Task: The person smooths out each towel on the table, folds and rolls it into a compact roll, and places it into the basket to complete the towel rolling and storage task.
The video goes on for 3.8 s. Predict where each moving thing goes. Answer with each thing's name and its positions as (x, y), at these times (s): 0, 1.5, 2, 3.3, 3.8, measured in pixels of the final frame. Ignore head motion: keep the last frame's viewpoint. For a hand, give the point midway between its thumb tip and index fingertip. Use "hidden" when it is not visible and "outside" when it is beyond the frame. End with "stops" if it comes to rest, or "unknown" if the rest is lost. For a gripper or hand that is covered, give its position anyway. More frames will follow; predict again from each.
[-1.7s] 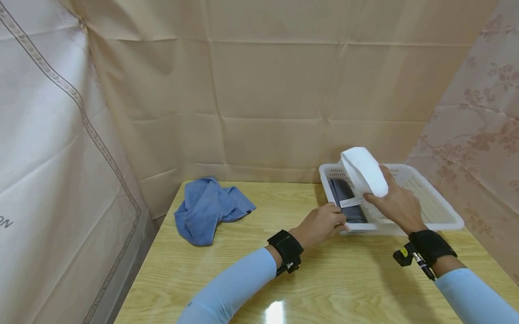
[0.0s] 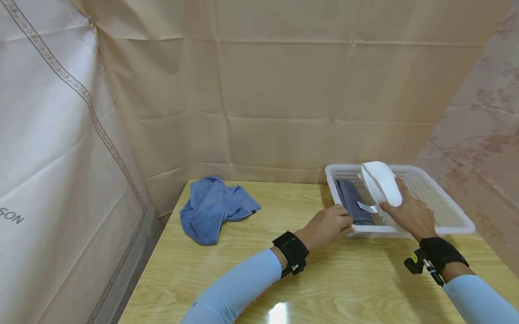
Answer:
white towel: (381, 184) (377, 188) (375, 191) (371, 193) hidden
right hand: (390, 190) (387, 192) (385, 195) (379, 198) unknown

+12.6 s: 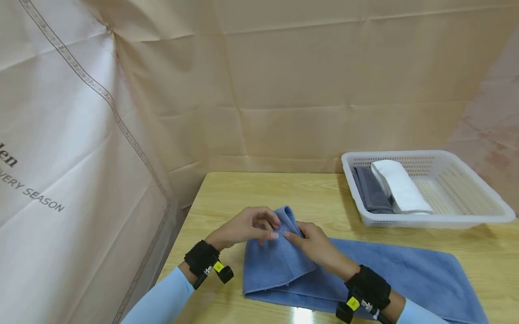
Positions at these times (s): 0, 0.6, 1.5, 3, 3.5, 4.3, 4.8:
blue towel: (345, 272) (310, 268) (306, 260) (299, 231) (300, 234) (300, 227) (300, 225)
left hand: (279, 229) (255, 246) (253, 237) (283, 293) (285, 278) (285, 267) (284, 258)
right hand: (282, 233) (305, 215) (362, 242) (310, 265) (325, 280) (323, 272) (322, 260)

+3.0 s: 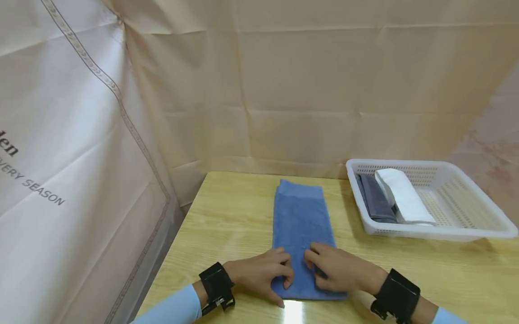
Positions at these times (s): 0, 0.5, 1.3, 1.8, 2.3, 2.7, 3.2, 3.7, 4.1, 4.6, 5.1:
left hand: (285, 298) (287, 283) (287, 271) (287, 262) (284, 255) (285, 264) (284, 252) (284, 246) (285, 253) (286, 248) (285, 244)
right hand: (313, 271) (327, 286) (326, 278) (324, 266) (326, 258) (322, 266) (324, 255) (325, 247) (321, 254) (321, 252) (322, 239)

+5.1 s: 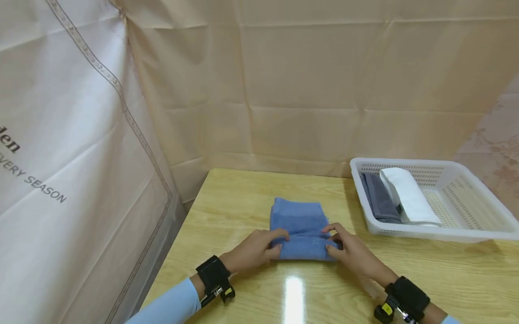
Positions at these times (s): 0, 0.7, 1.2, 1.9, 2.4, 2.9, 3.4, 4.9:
blue towel: (302, 231) (300, 229) (301, 229) (301, 231) (300, 232) (303, 241) (301, 238) (296, 242)
left hand: (287, 243) (285, 245) (284, 240) (284, 234) (283, 240) (283, 234) (285, 231) (292, 240)
right hand: (325, 238) (322, 247) (323, 239) (322, 236) (321, 244) (324, 247) (320, 238) (300, 240)

